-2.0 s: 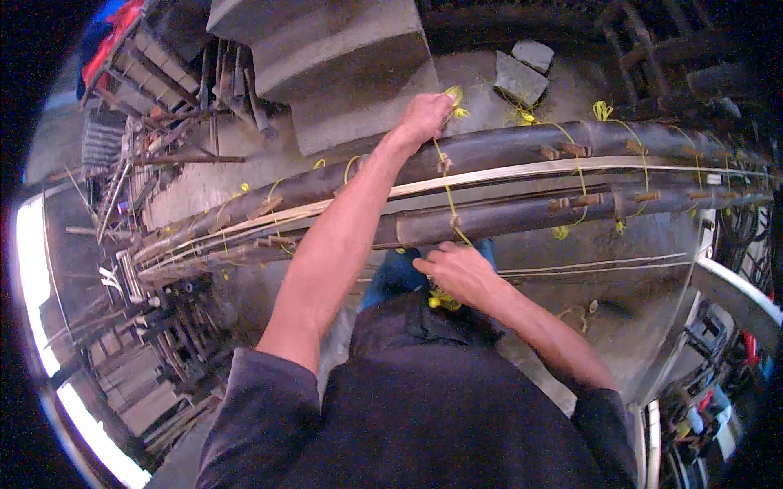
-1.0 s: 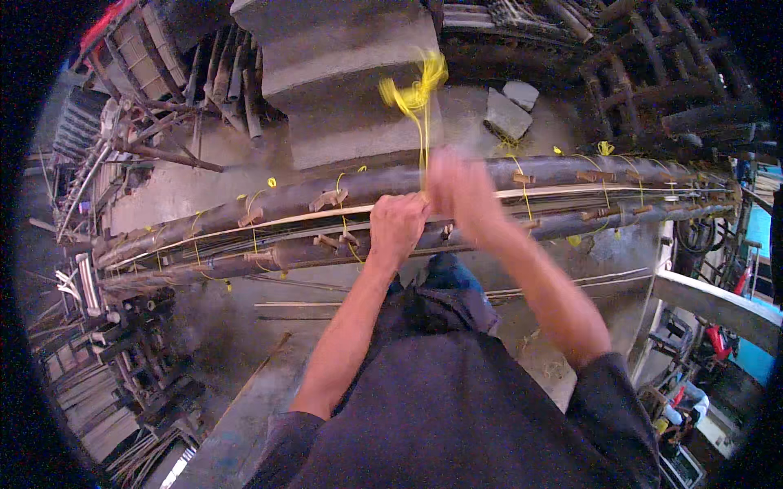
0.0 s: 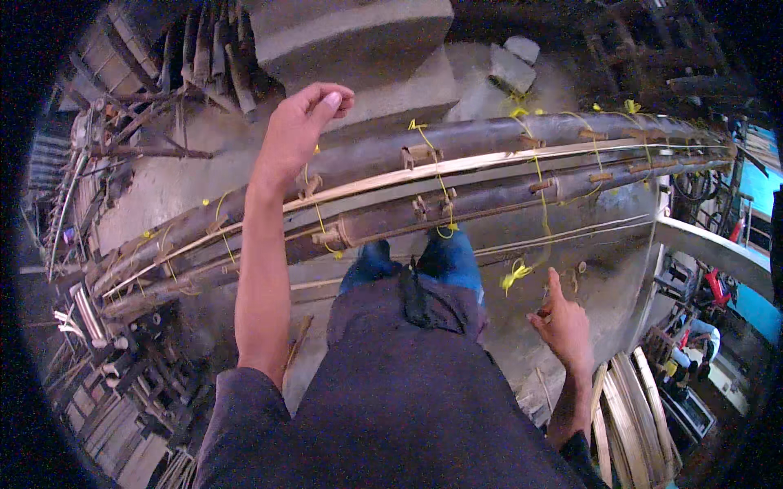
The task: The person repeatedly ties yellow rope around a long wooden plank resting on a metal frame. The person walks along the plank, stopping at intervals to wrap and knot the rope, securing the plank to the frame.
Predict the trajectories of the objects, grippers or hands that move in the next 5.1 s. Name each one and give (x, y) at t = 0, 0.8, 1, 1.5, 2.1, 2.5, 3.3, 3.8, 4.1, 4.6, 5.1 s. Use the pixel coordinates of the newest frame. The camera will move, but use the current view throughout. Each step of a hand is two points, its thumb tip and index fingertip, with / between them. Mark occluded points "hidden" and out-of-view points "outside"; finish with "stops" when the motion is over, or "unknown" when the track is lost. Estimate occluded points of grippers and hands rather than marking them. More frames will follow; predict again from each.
yellow rope with bundled ends: (442, 183) (409, 112) (413, 161) (433, 174) (429, 180) stops
yellow rope with bundled ends: (321, 220) (321, 220) (321, 220) (321, 220) (327, 219) (263, 206) (314, 205) (305, 208) stops
yellow rope with bundled ends: (225, 242) (225, 242) (225, 242) (225, 242) (225, 242) (225, 242) (225, 242) (200, 264) (254, 234) (215, 230) (223, 235)
left hand: (342, 92)/(352, 94) (411, 122)/(429, 164) (403, 118)/(400, 162) (369, 97)/(359, 98) (269, 173)/(275, 162) (329, 195)/(324, 188) (326, 110)/(321, 116) (226, 224)/(229, 211) (237, 225)/(239, 212) (241, 214)/(238, 209) (222, 178)/(226, 190)
right hand: (519, 315)/(540, 269) (412, 100)/(424, 114) (426, 223)/(434, 235) (406, 258)/(398, 249) (344, 267)/(343, 269) (243, 169)/(250, 164) (311, 285)/(301, 271) (224, 277)/(234, 275) (264, 265)/(273, 252) (201, 153)/(209, 154) (240, 297)/(247, 293)

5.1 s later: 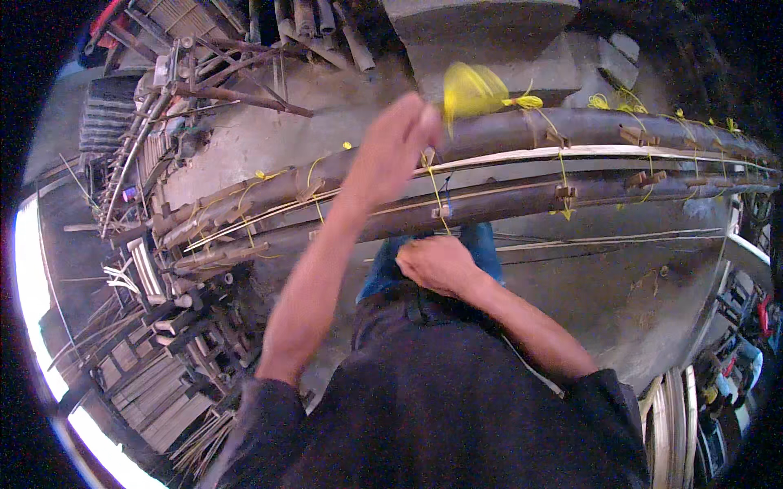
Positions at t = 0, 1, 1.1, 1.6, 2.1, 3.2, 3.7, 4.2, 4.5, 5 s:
yellow rope with bundled ends: (316, 202) (288, 187) (248, 169) (319, 204) (314, 199) stops
yellow rope with bundled ends: (247, 226) (247, 226) (247, 226) (247, 226) (260, 229) (218, 246) (253, 232) stops
yellow rope with bundled ends: (201, 250) (201, 250) (201, 250) (201, 250) (201, 250) (201, 250) (201, 250) (204, 263) (203, 223) (210, 237)
left hand: (437, 114)/(428, 132) (339, 191)/(335, 188) (337, 191)/(333, 188) (317, 121)/(317, 136) (235, 155)/(250, 140) (195, 207)/(204, 220) (245, 138)/(252, 140) (213, 233)/(217, 224) (226, 230)/(229, 228) (197, 231)/(204, 232)
right hand: (405, 267)/(412, 263) (263, 132)/(284, 131) (271, 189)/(290, 191) (337, 208)/(326, 193) (290, 271)/(294, 263) (238, 311)/(252, 313) (289, 214)/(276, 205) (209, 284)/(216, 273) (177, 186)/(192, 182) (234, 286)/(240, 285)

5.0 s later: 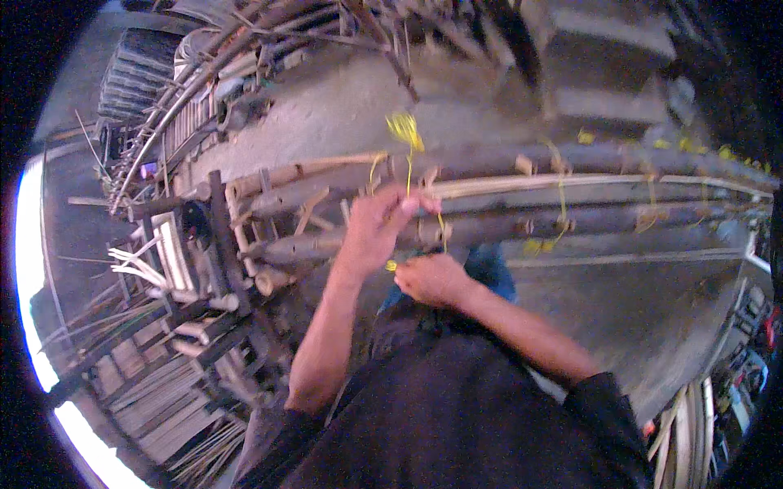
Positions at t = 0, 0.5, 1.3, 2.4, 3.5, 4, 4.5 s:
long thin bamboo strip: hidden hidden hidden hidden (589, 266) (643, 293) (725, 316)
yellow rope with bundled ends: (422, 196) (445, 180) (456, 197) hidden hidden hidden hidden
yellow rope with bundled ends: (373, 175) (373, 175) (328, 181) (427, 293) hidden hidden hidden
left hand: (422, 177)/(422, 183) (448, 68)/(441, 71) (395, 199)/(392, 203) (356, 88)/(346, 91) (615, 252)/(613, 245) (679, 250)/(680, 238) (606, 305)/(607, 297)
right hand: (407, 283)/(413, 282) (510, 200)/(504, 182) (350, 147)/(373, 146) (383, 449)/(361, 426) (597, 267)/(593, 268) (619, 304)/(617, 303) unknown

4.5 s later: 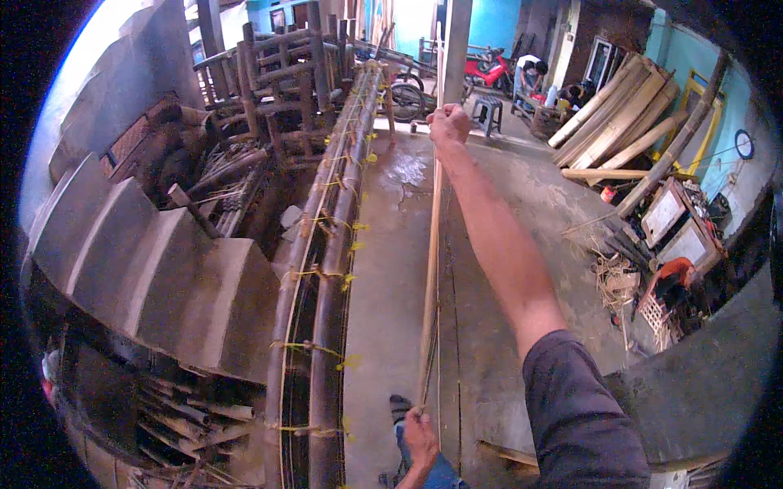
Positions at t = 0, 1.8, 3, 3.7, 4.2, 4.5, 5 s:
long thin bamboo strip: (433, 251) (326, 202) (368, 77) (371, 75) (371, 68) (377, 68) (382, 57)
left hand: (428, 417)/(423, 412) (293, 389)/(284, 386) (407, 82)/(411, 80) (370, 78)/(369, 79) (376, 62)/(372, 62) (397, 45)/(390, 41) (382, 65)/(384, 70)
right hand: (441, 109)/(438, 109) (456, 371)/(461, 372) (470, 230)/(472, 232) (421, 132)/(421, 133) (378, 53)/(373, 54) (390, 50)/(387, 51) (390, 49)/(389, 49)

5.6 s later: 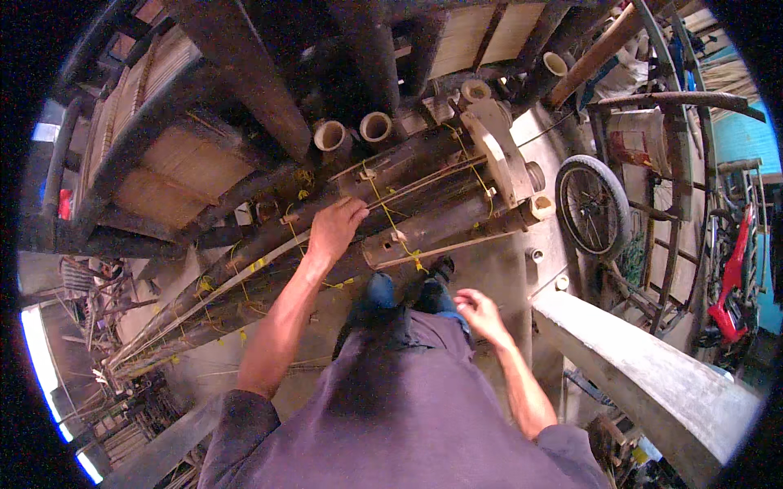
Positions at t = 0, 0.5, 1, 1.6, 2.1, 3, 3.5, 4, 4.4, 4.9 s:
long thin bamboo strip: (251, 270) (259, 268) (248, 277) (245, 280) (242, 281) (242, 281) (282, 256) (274, 262) (234, 299) (234, 299)
yellow rope with bundled ends: (390, 220) (379, 214) (356, 234) (343, 205) (378, 200) (400, 228) (385, 207) stops
yellow rope with bundled ends: (475, 171) (475, 171) (475, 171) (475, 171) (475, 171) (475, 171) (564, 181) (459, 125) (465, 182) (475, 172)
left hand: (365, 212)/(362, 206) (383, 213)/(386, 204) (392, 214)/(397, 203) (389, 208)/(388, 207) (380, 118)/(375, 135) (360, 128)/(358, 133) (470, 178)/(464, 170) (466, 167)/(460, 172) (443, 82)/(449, 94) (349, 140)/(354, 138)
right hand: (460, 301)/(459, 287) (414, 287)/(412, 279) (431, 241)/(429, 237) (380, 223)/(387, 227) (446, 231)/(441, 253) (475, 304)/(471, 295) (537, 173)/(536, 161) (440, 122)/(444, 133) (461, 257)/(472, 255) (414, 330)/(411, 304)

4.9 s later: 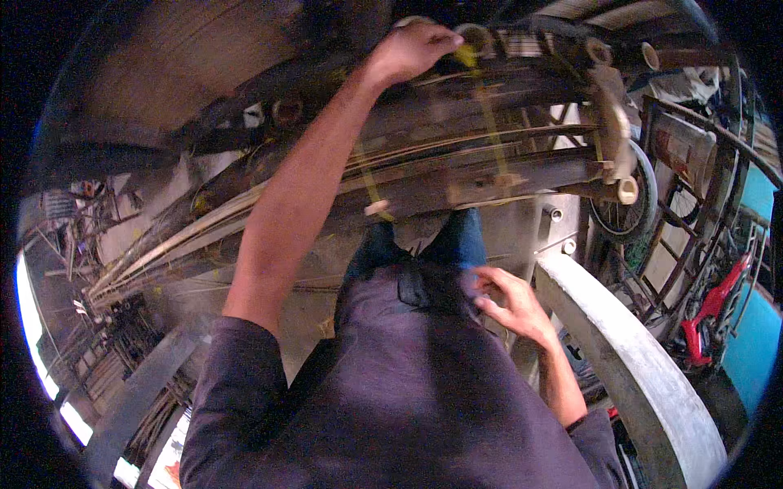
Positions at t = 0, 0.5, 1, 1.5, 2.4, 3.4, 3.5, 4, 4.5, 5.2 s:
long thin bamboo strip: (220, 214) (224, 207) (216, 195) (175, 224) (175, 224) (175, 224) (175, 224) (175, 224) (162, 235) (160, 239)
yellow rope with bundled ends: (369, 183) (355, 161) (361, 124) (381, 173) hidden (478, 131) stops
yellow rope with bundled ends: (259, 200) (259, 200) (259, 200) (259, 200) (273, 191) (289, 176) (292, 169) (279, 203) (266, 240) (266, 240)
yellow rope with bundled ends: (201, 210) (201, 210) (201, 210) (201, 210) (201, 210) (201, 210) (201, 210) (201, 210) (193, 201) (234, 210)
left hand: (457, 43)/(452, 43) (361, 167)/(361, 145) (364, 140)/(362, 128) (354, 113)/(364, 116) (269, 156)/(275, 147) (280, 74)/(292, 89) (299, 78)/(306, 92) (177, 153)/(189, 146) (224, 199)/(223, 197) (221, 122)/(232, 130)
right hand: (479, 293)/(477, 261) (314, 172)/(319, 157) (267, 104)/(283, 76) (353, 241)/(347, 235) (300, 240)/(298, 233) (284, 262)/(290, 256) (289, 244)/(297, 238) (269, 262)/(272, 255) (169, 158)/(187, 141) (241, 276)/(249, 270)

